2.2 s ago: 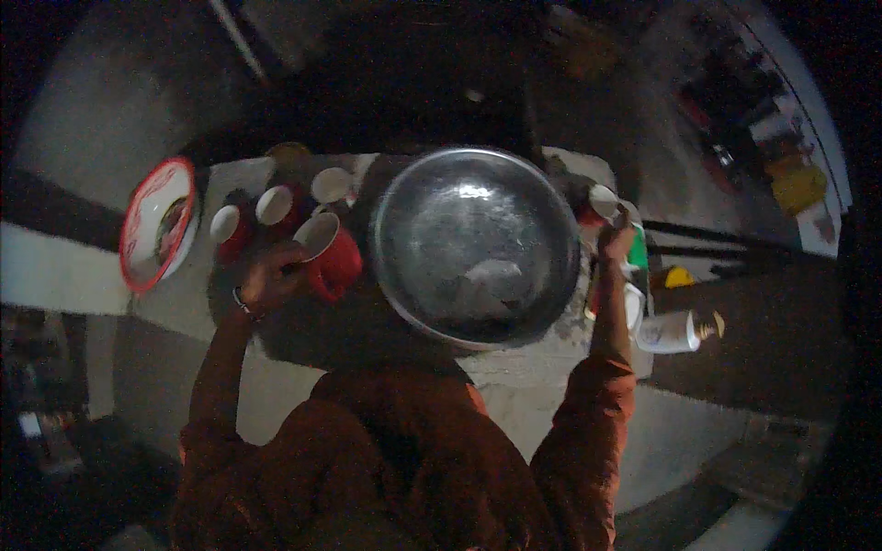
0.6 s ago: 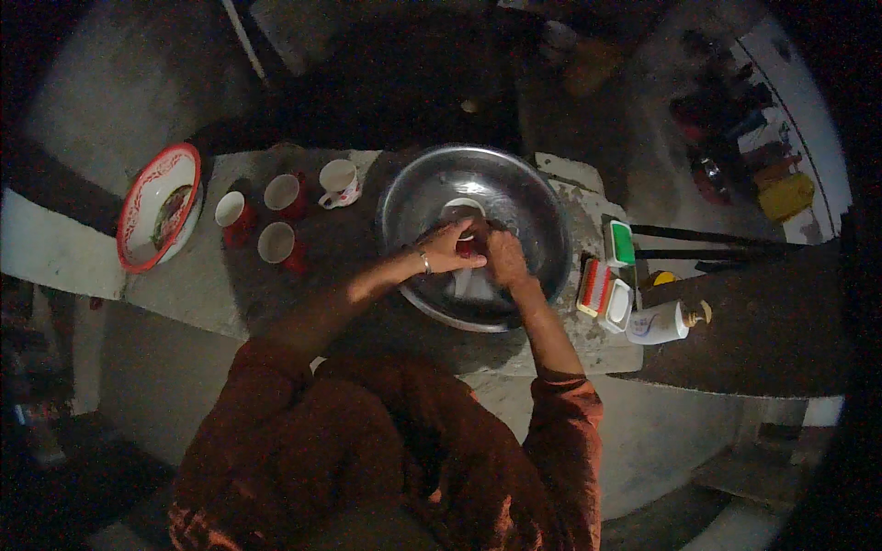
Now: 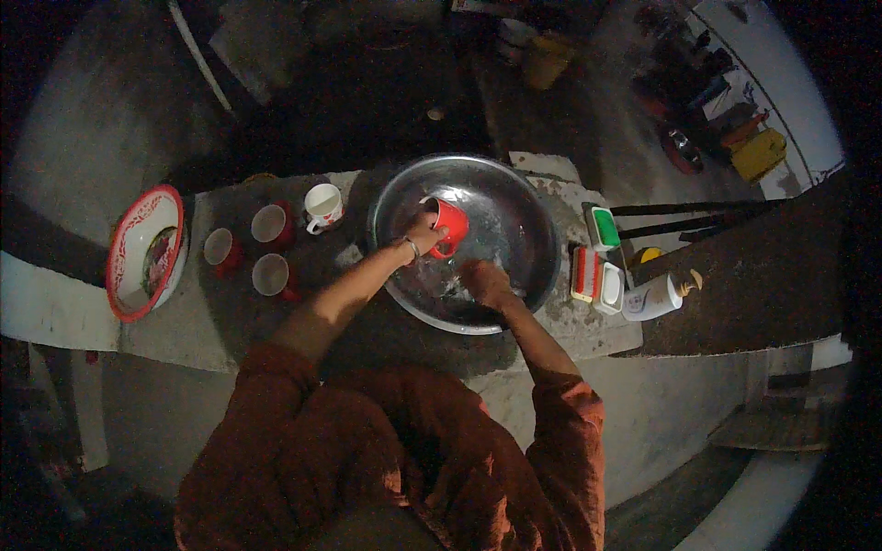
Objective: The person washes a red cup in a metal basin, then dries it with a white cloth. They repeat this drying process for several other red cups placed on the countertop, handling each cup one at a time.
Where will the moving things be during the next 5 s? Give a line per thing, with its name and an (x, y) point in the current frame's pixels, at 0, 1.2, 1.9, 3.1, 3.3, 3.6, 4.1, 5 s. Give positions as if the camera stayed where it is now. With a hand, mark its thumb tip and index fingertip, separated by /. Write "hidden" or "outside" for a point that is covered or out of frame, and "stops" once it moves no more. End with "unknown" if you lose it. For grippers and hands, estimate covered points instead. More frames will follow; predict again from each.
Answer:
red mug with white interior: (446, 223) (469, 258) (477, 258) (460, 240) (464, 234) (451, 236) (465, 253) (467, 258)
white cloth: (470, 280) (477, 220) (491, 231) (484, 234) (472, 259) (471, 235) (488, 231) (483, 234)
left hand: (448, 231)/(446, 221) (460, 270)/(469, 259) (464, 273)/(470, 262) (469, 257)/(469, 247) (464, 249)/(465, 240) (455, 217)/(453, 230) (460, 266)/(464, 261) (455, 271)/(460, 261)
right hand: (461, 283)/(460, 270) (477, 223)/(472, 215) (479, 258)/(477, 223) (491, 217)/(486, 219) (493, 229)/(482, 235) (484, 218)/(480, 218) (496, 226)/(487, 226) (477, 218)/(470, 219)

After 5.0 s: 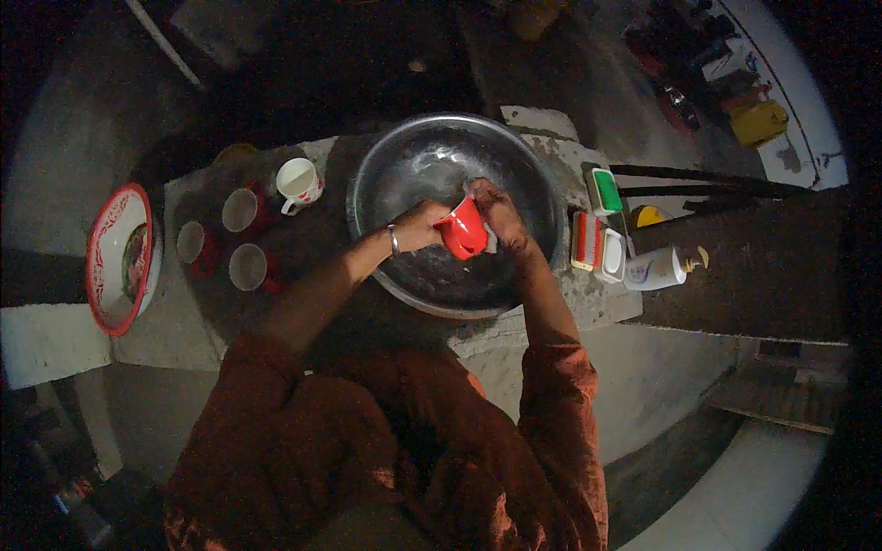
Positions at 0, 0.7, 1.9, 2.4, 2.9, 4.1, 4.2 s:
red mug with white interior: (462, 229) (460, 235) (450, 206) (457, 200) stops
white cloth: (481, 207) (479, 182) (465, 212) (443, 233) (451, 221) (466, 216) (464, 218)
left hand: (449, 243)/(455, 232) (437, 234)/(454, 231) (459, 171)/(457, 188) (465, 167)/(464, 169) (449, 157)/(454, 179) (455, 163)/(451, 175) (456, 164)/(451, 177)
right hand: (472, 185)/(464, 185) (474, 188)/(475, 180) (441, 239)/(443, 206) (435, 229)/(439, 222) (439, 212)/(441, 194) (450, 228)/(452, 206) (448, 229)/(450, 207)

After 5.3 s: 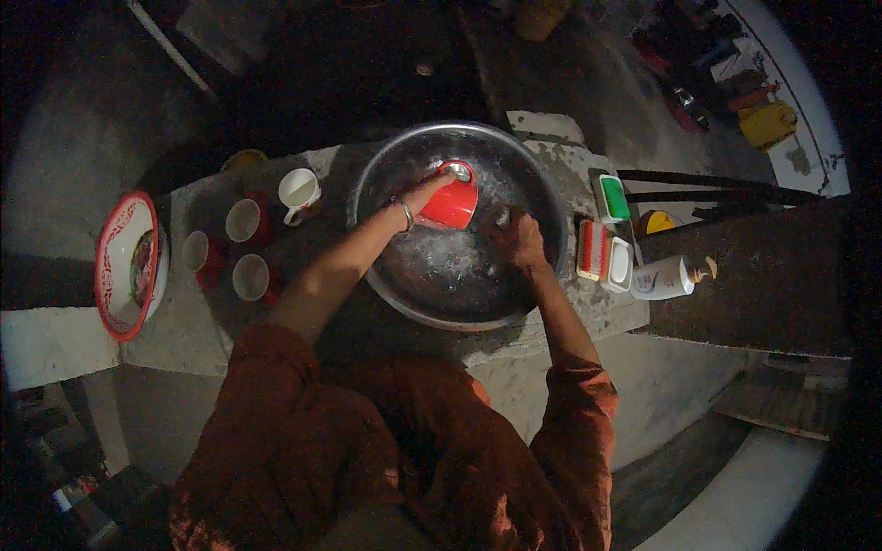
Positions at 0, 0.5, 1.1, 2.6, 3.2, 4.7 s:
red mug with white interior: (449, 202) (457, 199) (436, 238) (324, 286) stops
white cloth: (506, 227) (511, 236) (511, 236) (503, 234) (468, 238) (452, 209)
left hand: (450, 174)/(447, 183) (442, 170)/(460, 186) (395, 219)/(408, 215) (342, 284)/(343, 264) (447, 228)/(447, 211) (415, 234)/(417, 233)
right hand: (484, 228)/(499, 208) (470, 205)/(463, 211) (469, 227)/(436, 240) (509, 216)/(502, 204) (516, 207)/(510, 198) (481, 251)/(487, 245)

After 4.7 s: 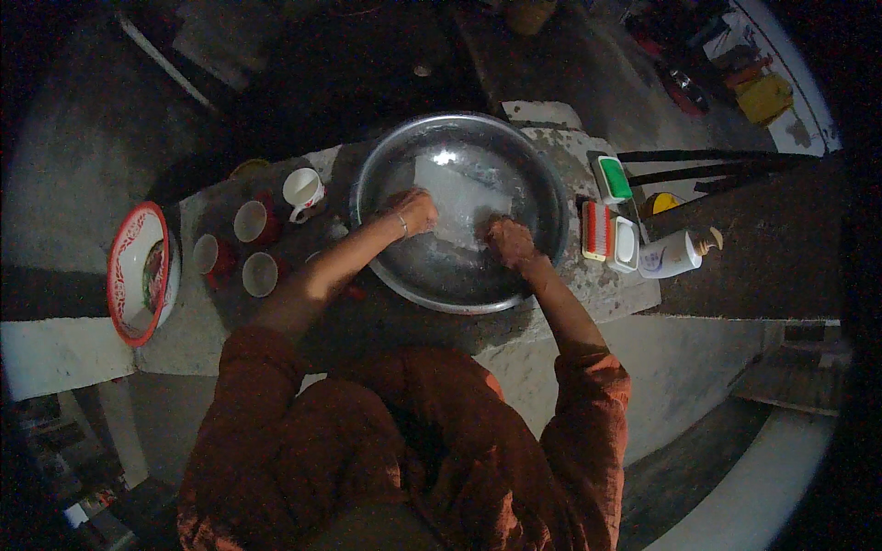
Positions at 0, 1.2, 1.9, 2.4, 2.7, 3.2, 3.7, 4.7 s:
white cloth: (460, 201) (488, 183) (481, 211) (492, 216) (481, 217) (509, 215) (479, 228) (478, 235)
left hand: (425, 227)/(427, 225) (470, 227)/(478, 200) (472, 198)/(495, 214) (499, 248)/(496, 248) (489, 241)/(480, 233) (508, 232)/(521, 248) (489, 243)/(482, 224) (496, 254)/(482, 253)
right hand: (491, 242)/(496, 235) (515, 148)/(521, 119) (531, 172)/(513, 171) (485, 167)/(487, 162) (489, 167)/(487, 168) (525, 142)/(491, 145) (490, 169)/(480, 178) (486, 175)/(472, 188)

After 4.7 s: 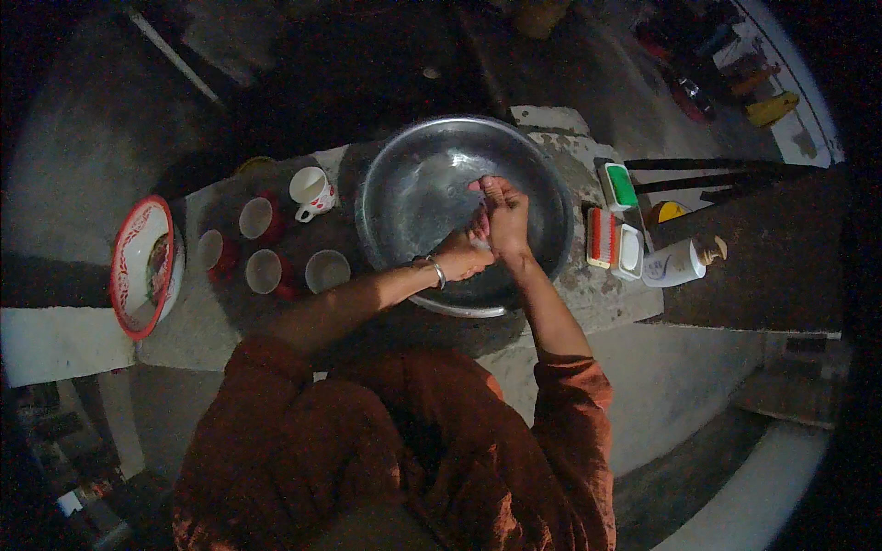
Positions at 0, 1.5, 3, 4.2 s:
white cloth: (480, 237) (385, 346) (422, 467) (393, 469)
left hand: (497, 256)/(484, 255) (375, 377)/(384, 323) (380, 417)/(393, 399) (379, 380)/(386, 362)
right hand: (487, 176)/(473, 190) (391, 353)/(412, 325) (461, 488)/(449, 475) (376, 449)/(387, 441)

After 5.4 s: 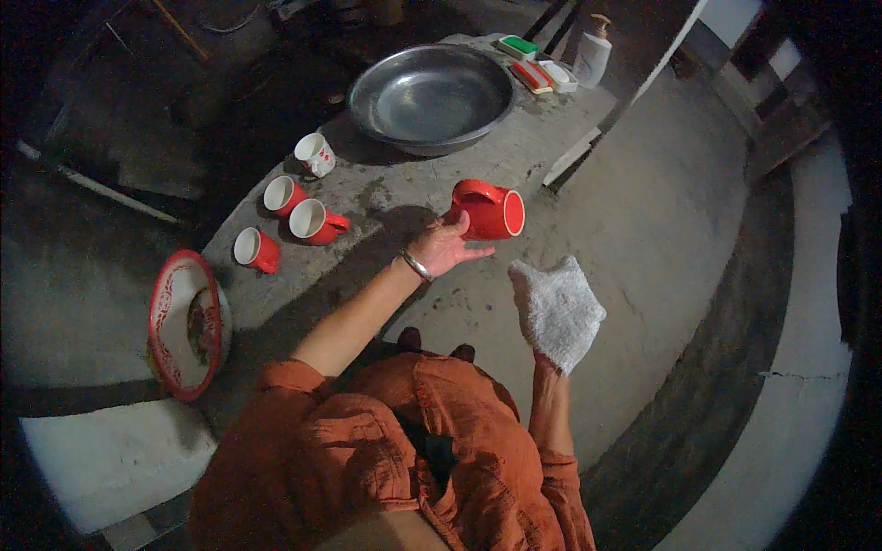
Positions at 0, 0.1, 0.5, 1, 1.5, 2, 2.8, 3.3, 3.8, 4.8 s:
red mug with white interior: (487, 212) (491, 229) (520, 309) (508, 314) (523, 316) (494, 276) (492, 284) (496, 279) (516, 306) (516, 255)
white cloth: (558, 311) (569, 313) (533, 278) (505, 286) (530, 302) (537, 274) (488, 267) (529, 258) (526, 291) (548, 264)
left hand: (464, 219)/(472, 213) (476, 235)/(485, 230) (506, 320)/(514, 312) (503, 326)/(516, 311) (494, 333)/(508, 323) (489, 292)/(496, 281) (480, 301)/(494, 286) (497, 298)/(499, 290) (497, 325)/(503, 318) (487, 246)/(515, 248)
right hand: (534, 287)/(540, 282) (546, 286)/(554, 284) (540, 287)/(536, 269) (523, 294)/(517, 266) (532, 283)/(514, 273) (517, 300)/(519, 278) (493, 295)/(504, 276) (535, 269)/(524, 257) (531, 276)/(512, 271) (525, 274)/(542, 252)

